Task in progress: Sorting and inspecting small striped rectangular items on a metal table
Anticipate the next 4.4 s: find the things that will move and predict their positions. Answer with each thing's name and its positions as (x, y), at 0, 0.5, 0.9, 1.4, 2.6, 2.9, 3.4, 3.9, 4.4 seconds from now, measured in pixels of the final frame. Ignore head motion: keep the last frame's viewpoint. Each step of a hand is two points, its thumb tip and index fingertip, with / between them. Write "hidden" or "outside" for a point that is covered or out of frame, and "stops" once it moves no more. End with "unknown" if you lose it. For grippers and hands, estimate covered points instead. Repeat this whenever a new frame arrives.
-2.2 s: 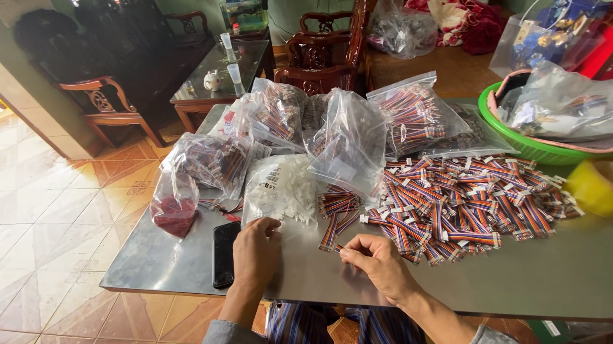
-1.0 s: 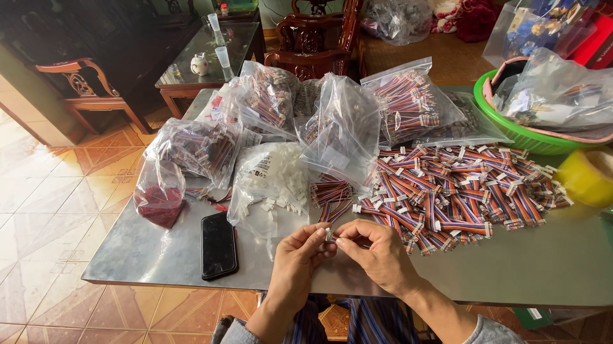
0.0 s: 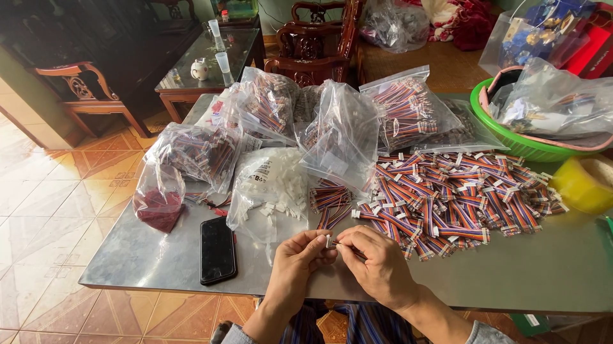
left hand: (324, 238)/(329, 235) (330, 242)/(335, 240) (329, 244)/(333, 238) (333, 251)/(337, 240) (330, 249)/(335, 240) (331, 249)/(335, 242) (330, 249)/(335, 241) (329, 242)/(329, 255) (325, 238)/(323, 257)
right hand: (342, 243)/(343, 247) (342, 248)/(347, 262) (343, 250)/(346, 260) (344, 252)/(350, 262) (340, 250)/(347, 260) (341, 251)/(345, 259) (338, 249)/(342, 256) (333, 246)/(335, 257) (332, 251)/(337, 260)

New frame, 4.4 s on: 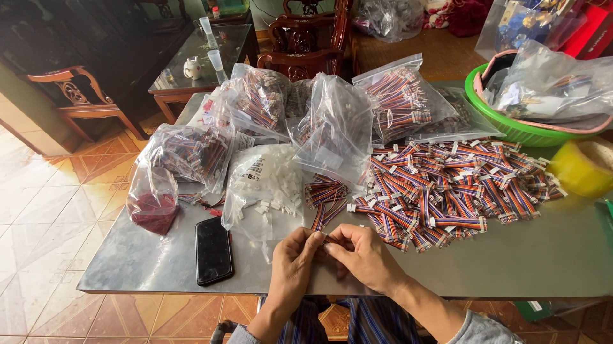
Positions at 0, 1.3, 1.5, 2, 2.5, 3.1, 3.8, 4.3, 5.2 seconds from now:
striped ribbon cable: (329, 242) (335, 239) (384, 237) hidden hidden hidden hidden hidden hidden
striped ribbon cable: (318, 218) (318, 218) (318, 218) (305, 216) (332, 229) (343, 256) (329, 247) (330, 244) (337, 232)
small white plastic connector: hidden (328, 234) (364, 229) hidden hidden hidden hidden hidden hidden
left hand: (320, 233)/(318, 252) (322, 233)/(321, 249) (331, 244)/(320, 224) (299, 231)/(301, 214) (333, 249)/(320, 224) (337, 244)/(332, 232) (324, 236)/(324, 244) (274, 219)/(254, 216) (320, 231)/(322, 229)
right hand: (327, 246)/(332, 255) (328, 241)/(335, 255) (387, 199)/(390, 200) (346, 244)/(346, 223) (327, 248)/(326, 246) (331, 242)/(335, 251) (321, 246)/(325, 255) (327, 242)/(327, 250) (338, 233)/(335, 238)

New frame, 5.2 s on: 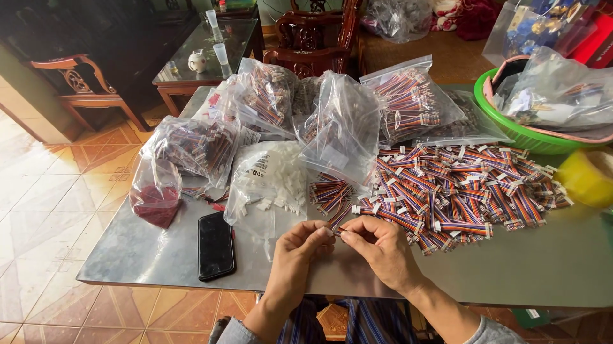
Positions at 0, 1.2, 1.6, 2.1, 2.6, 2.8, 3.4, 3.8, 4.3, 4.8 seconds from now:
striped ribbon cable: (342, 232) (340, 237) (342, 241) (340, 240) (340, 241) (340, 239) (337, 238) (337, 238) (347, 233) (363, 224)
left hand: (325, 230)/(327, 228) (326, 232)/(336, 228) (329, 241)/(337, 230) (327, 241)/(336, 233) (329, 240)/(337, 233) (328, 240)/(336, 232) (328, 232)/(329, 246) (327, 230)/(328, 244) (331, 232)/(334, 238) (329, 233)/(335, 227)
right hand: (344, 234)/(340, 239) (340, 239)/(344, 253) (345, 242)/(344, 251) (340, 244)/(342, 251) (338, 247)/(343, 255) (336, 245)/(340, 254) (336, 239)/(337, 250) (332, 244)/(337, 250) (341, 233)/(340, 243) (355, 236)/(355, 225)

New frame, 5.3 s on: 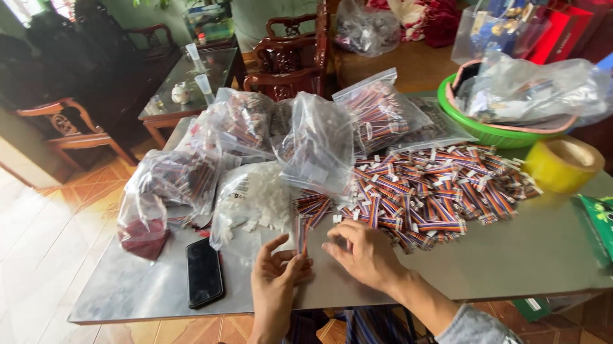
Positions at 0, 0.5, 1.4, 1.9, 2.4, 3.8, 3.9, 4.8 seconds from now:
striped ribbon cable: (356, 225) (371, 215) stops
striped ribbon cable: (303, 236) (320, 242) (330, 259) (322, 278) (328, 280) (313, 252) (313, 250) (323, 243)
left hand: (301, 255)/(288, 238) (319, 264)/(305, 239) (324, 272)/(318, 245) (315, 256)/(313, 258) (318, 257)/(316, 261) (259, 238)/(261, 229) (286, 250)/(286, 247) (310, 248)/(311, 249)
right hand: (324, 248)/(330, 238) (315, 255)/(320, 256) (321, 251)/(324, 254) (310, 262)/(318, 274) (315, 263)/(320, 275) (313, 256)/(316, 264) (313, 254)/(316, 261) (324, 245)/(321, 249)

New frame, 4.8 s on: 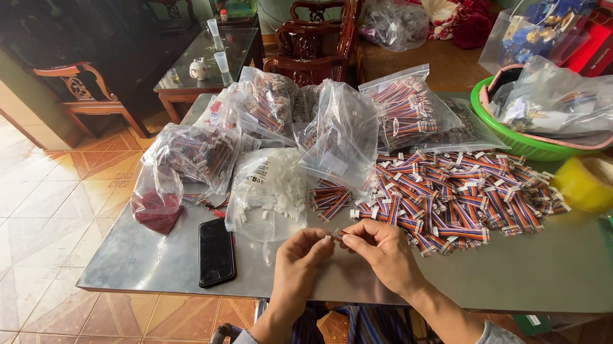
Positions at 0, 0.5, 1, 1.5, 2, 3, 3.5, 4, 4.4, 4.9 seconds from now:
striped ribbon cable: (344, 236) (359, 252) (342, 238) (336, 241) (339, 244) (340, 248) (339, 248) (338, 248) stops
small white plastic connector: (334, 234) (324, 234) (326, 234) (328, 238) (331, 243) (333, 247) (333, 247) (332, 247) (329, 246) hidden
left hand: (330, 239)/(331, 241) (323, 237)/(325, 229) (323, 237)/(327, 232) (322, 237)/(327, 231) (328, 241)/(333, 238) (329, 252)/(335, 243) (329, 250)/(334, 241) (328, 249)/(333, 240) (327, 239)/(328, 253) (328, 242)/(330, 255)
right hand: (345, 238)/(341, 241) (342, 241)/(339, 242) (344, 240)/(339, 243) (337, 244)/(335, 251) (341, 245)/(345, 259) (341, 248)/(344, 256) (339, 252)/(341, 260) (336, 252)/(339, 258) (335, 250)/(334, 251) (332, 246)/(335, 257)

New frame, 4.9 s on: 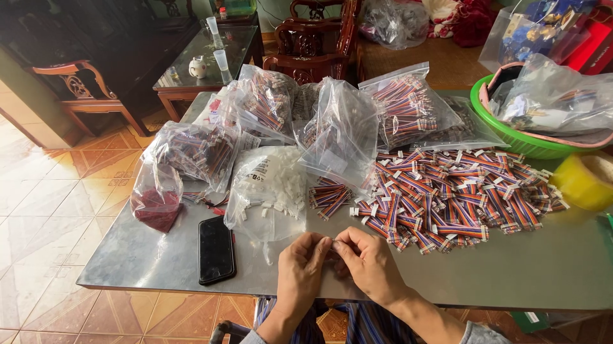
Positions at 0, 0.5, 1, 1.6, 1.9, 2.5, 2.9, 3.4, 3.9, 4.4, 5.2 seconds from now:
striped ribbon cable: (335, 248) (334, 245) (340, 245) (349, 254) (343, 246) (341, 246) (382, 226) hidden hidden hidden hidden
striped ribbon cable: hidden hidden hidden hidden hidden hidden hidden (324, 195) (330, 227) (333, 237) (337, 273)
small white plastic connector: hidden hidden hidden (338, 243) (337, 244) (337, 243) (369, 218) hidden hidden hidden hidden
left hand: (329, 240)/(330, 253) (326, 235)/(324, 254) (329, 237)/(328, 253) (334, 233)/(335, 248) (334, 238)/(336, 249) (332, 234)/(331, 248) (334, 233)/(329, 212) (323, 213)/(326, 210) (327, 250)/(326, 228) (333, 255)/(321, 227) (332, 248)/(329, 251)
right hand: (332, 243)/(335, 254) (330, 245)/(331, 256) (332, 246)/(339, 260) (341, 245)/(346, 261) (341, 245)/(343, 253) (338, 249)/(346, 261) (377, 211)/(383, 195) (348, 245)/(353, 219) (347, 246)/(351, 221) (328, 254)/(329, 254) (326, 254)/(328, 264)

